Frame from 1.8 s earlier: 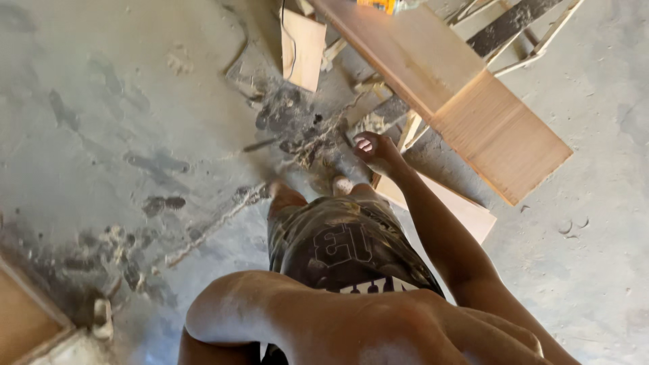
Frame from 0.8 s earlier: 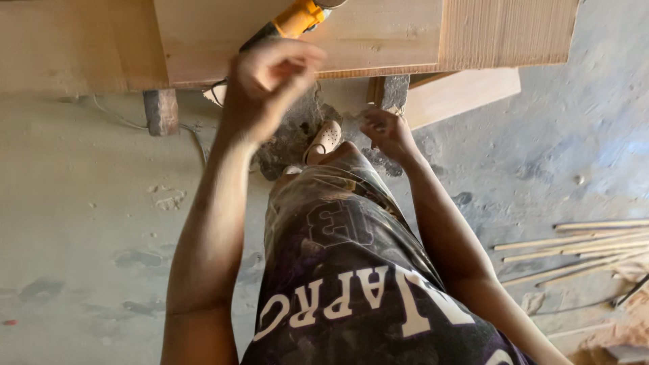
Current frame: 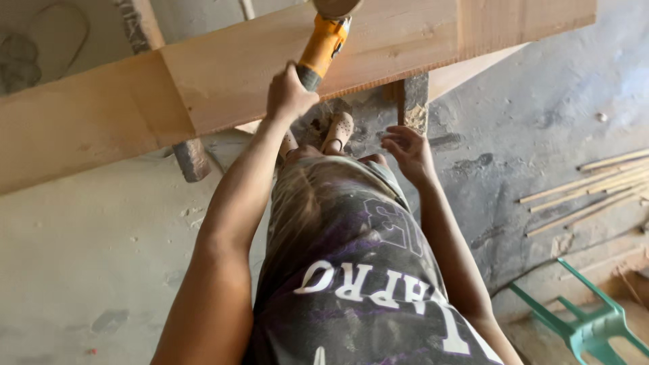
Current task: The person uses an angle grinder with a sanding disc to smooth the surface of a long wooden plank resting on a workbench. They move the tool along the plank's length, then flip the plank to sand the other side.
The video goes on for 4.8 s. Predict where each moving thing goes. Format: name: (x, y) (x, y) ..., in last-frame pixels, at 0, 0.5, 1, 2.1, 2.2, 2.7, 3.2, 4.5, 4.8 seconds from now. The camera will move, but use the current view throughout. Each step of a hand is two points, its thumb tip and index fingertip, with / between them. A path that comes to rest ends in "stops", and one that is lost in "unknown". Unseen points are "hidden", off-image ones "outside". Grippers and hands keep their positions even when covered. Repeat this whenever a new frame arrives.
orange angle grinder with sanding disc: (320, 49) (434, 102) (406, 89) (371, 76) (362, 76) (304, 88) (234, 110) (238, 115) (284, 104)
left hand: (312, 97)/(300, 77) (408, 155)/(409, 116) (398, 146)/(395, 127) (353, 83)/(382, 98) (344, 83)/(374, 97) (290, 100)/(318, 108) (226, 130)/(254, 123) (229, 127)/(256, 129) (117, 222)/(172, 203)
right hand: (383, 138)/(388, 127) (458, 105)/(427, 93) (435, 78)/(404, 83) (350, 70)/(356, 72) (341, 71)/(347, 73) (275, 89)/(284, 90) (210, 120)/(225, 110) (217, 123)/(233, 114) (262, 110)/(275, 103)

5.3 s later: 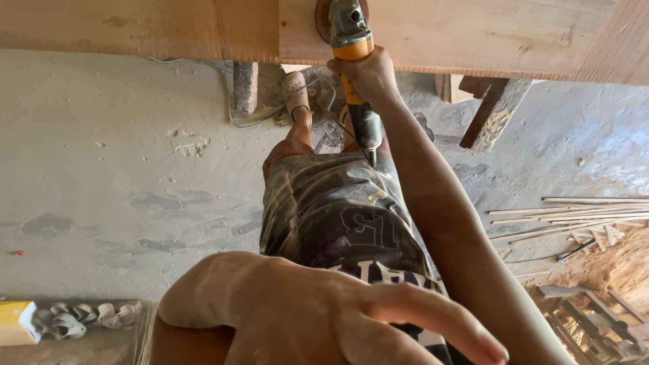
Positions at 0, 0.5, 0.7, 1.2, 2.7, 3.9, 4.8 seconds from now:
orange angle grinder with sanding disc: (355, 64) (394, 74) (368, 66) (346, 69) (422, 84) (299, 71) (361, 104)
left hand: outside outside outside outside (398, 85)/(406, 100) (291, 90)/(310, 89) (350, 119)/(367, 122)
right hand: (333, 65)/(346, 62) (373, 72)/(383, 66) (345, 67)/(357, 64) (323, 76)/(340, 69) (404, 71)/(407, 73) (281, 78)/(299, 67) (352, 109)/(363, 94)

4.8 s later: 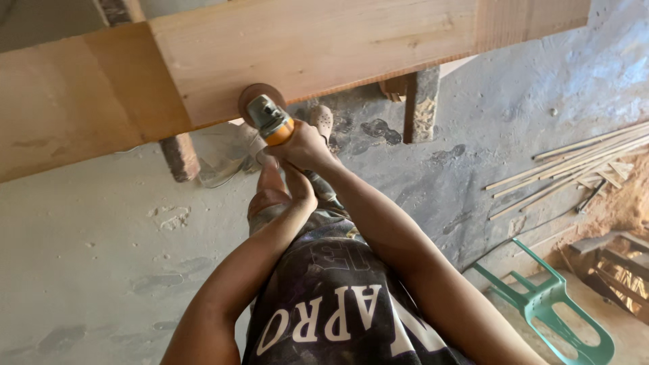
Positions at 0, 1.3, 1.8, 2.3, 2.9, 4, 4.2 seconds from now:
orange angle grinder with sanding disc: (285, 141) (430, 91) (384, 96) (349, 102) (268, 122) (407, 85) (445, 79)
left hand: (283, 156)/(304, 153) (413, 94)/(423, 118) (373, 106)/(382, 117) (335, 110)/(356, 123) (260, 137)/(289, 139) (390, 98)/(402, 110) (428, 90)/(439, 111)
right hand: (268, 151)/(279, 134) (417, 81)/(419, 84) (367, 90)/(372, 93) (329, 99)/(336, 100) (245, 131)/(259, 124) (395, 83)/(401, 84) (433, 74)/(440, 73)

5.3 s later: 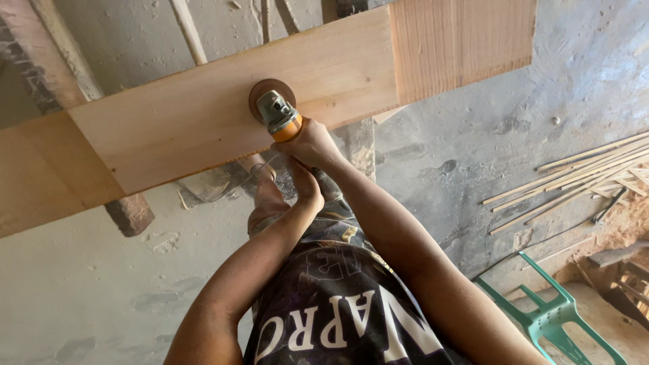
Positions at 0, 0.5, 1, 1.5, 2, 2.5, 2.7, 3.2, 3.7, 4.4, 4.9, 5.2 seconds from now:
orange angle grinder with sanding disc: (292, 138) (383, 109) (358, 108) (291, 119) (380, 95) (342, 90) (324, 98) (391, 100) (319, 109) (362, 123) (385, 118) (323, 121)
left hand: (292, 153)/(305, 152) (369, 123)/(383, 128) (345, 120)/(365, 127) (286, 136)/(309, 134) (365, 109)/(385, 120) (331, 111)/(354, 119) (319, 113)/(343, 117) (377, 109)/(394, 128) (307, 127)/(333, 130) (351, 138)/(370, 144) (369, 128)/(387, 143) (313, 132)/(338, 142)
right hand: (278, 149)/(292, 132) (363, 107)/(370, 104) (337, 108)/(347, 109) (273, 128)/(288, 114) (359, 94)/(369, 90) (321, 98)/(333, 92) (311, 104)/(324, 92) (373, 95)/(379, 96) (297, 118)/(309, 111) (343, 130)/(354, 121) (362, 117)/(368, 119) (296, 126)/(307, 123)

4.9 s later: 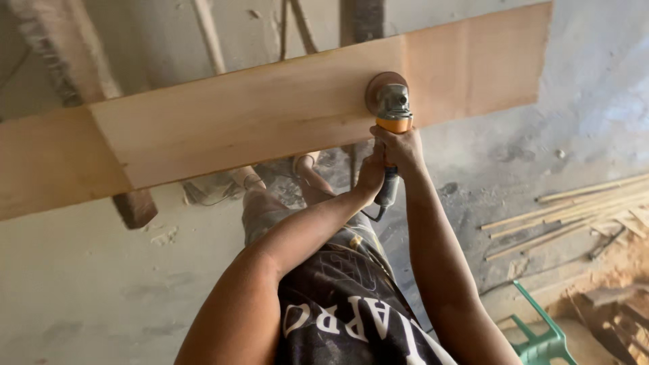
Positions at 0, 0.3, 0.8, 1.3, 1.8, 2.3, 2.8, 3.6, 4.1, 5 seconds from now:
orange angle grinder with sanding disc: (392, 134) (332, 131) (206, 144) (188, 147) (251, 127) (207, 133) (162, 143) (234, 142) (173, 151) (237, 142)
left hand: (376, 143)/(392, 159) (321, 142)/(344, 153) (200, 159)/(237, 157) (191, 161)/(215, 154) (239, 138)/(276, 149) (193, 143)/(236, 150) (156, 158)/(196, 155) (222, 151)/(254, 157) (173, 164)/(209, 165) (227, 151)/(258, 153)
right hand: (371, 131)/(377, 133) (306, 134)/(317, 132) (175, 157)/(193, 148) (159, 162)/(179, 152) (222, 132)/(235, 133) (177, 137)/(192, 136) (130, 154)/(148, 148) (205, 146)/(220, 144) (139, 167)/(158, 160) (204, 151)/(219, 146)

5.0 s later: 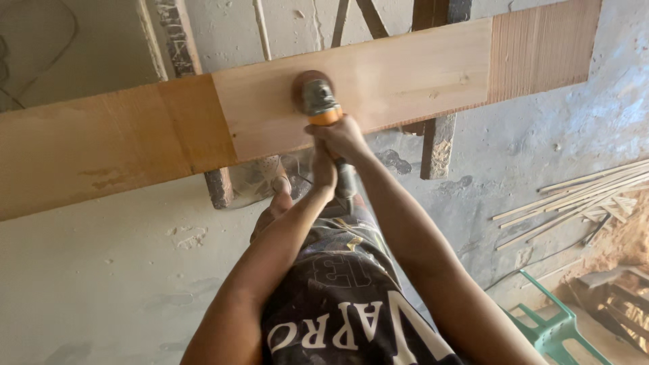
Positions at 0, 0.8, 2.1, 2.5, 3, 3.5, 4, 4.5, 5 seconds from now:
orange angle grinder with sanding disc: (330, 127) (473, 149) (566, 175) (538, 171) (502, 168) (387, 166) (361, 152) (424, 130) (513, 95)
short pale wooden plank: (357, 87) (395, 84) (420, 96) (407, 108) (397, 95) (396, 96) (393, 81) stops
left hand: (314, 137)/(337, 142) (345, 90)/(336, 55) (358, 118)/(359, 113) (362, 145)/(369, 129) (322, 113)/(321, 98) (256, 133)/(242, 123) (268, 115)/(259, 107) (266, 118)/(258, 112) (261, 120)/(254, 113)
right hand: (308, 132)/(318, 129) (463, 141)/(463, 137) (556, 175)/(565, 155) (526, 172)/(532, 152) (481, 172)/(486, 156) (368, 184)/(374, 169) (340, 169)/(350, 153) (401, 141)/(407, 131) (492, 102)/(497, 98)

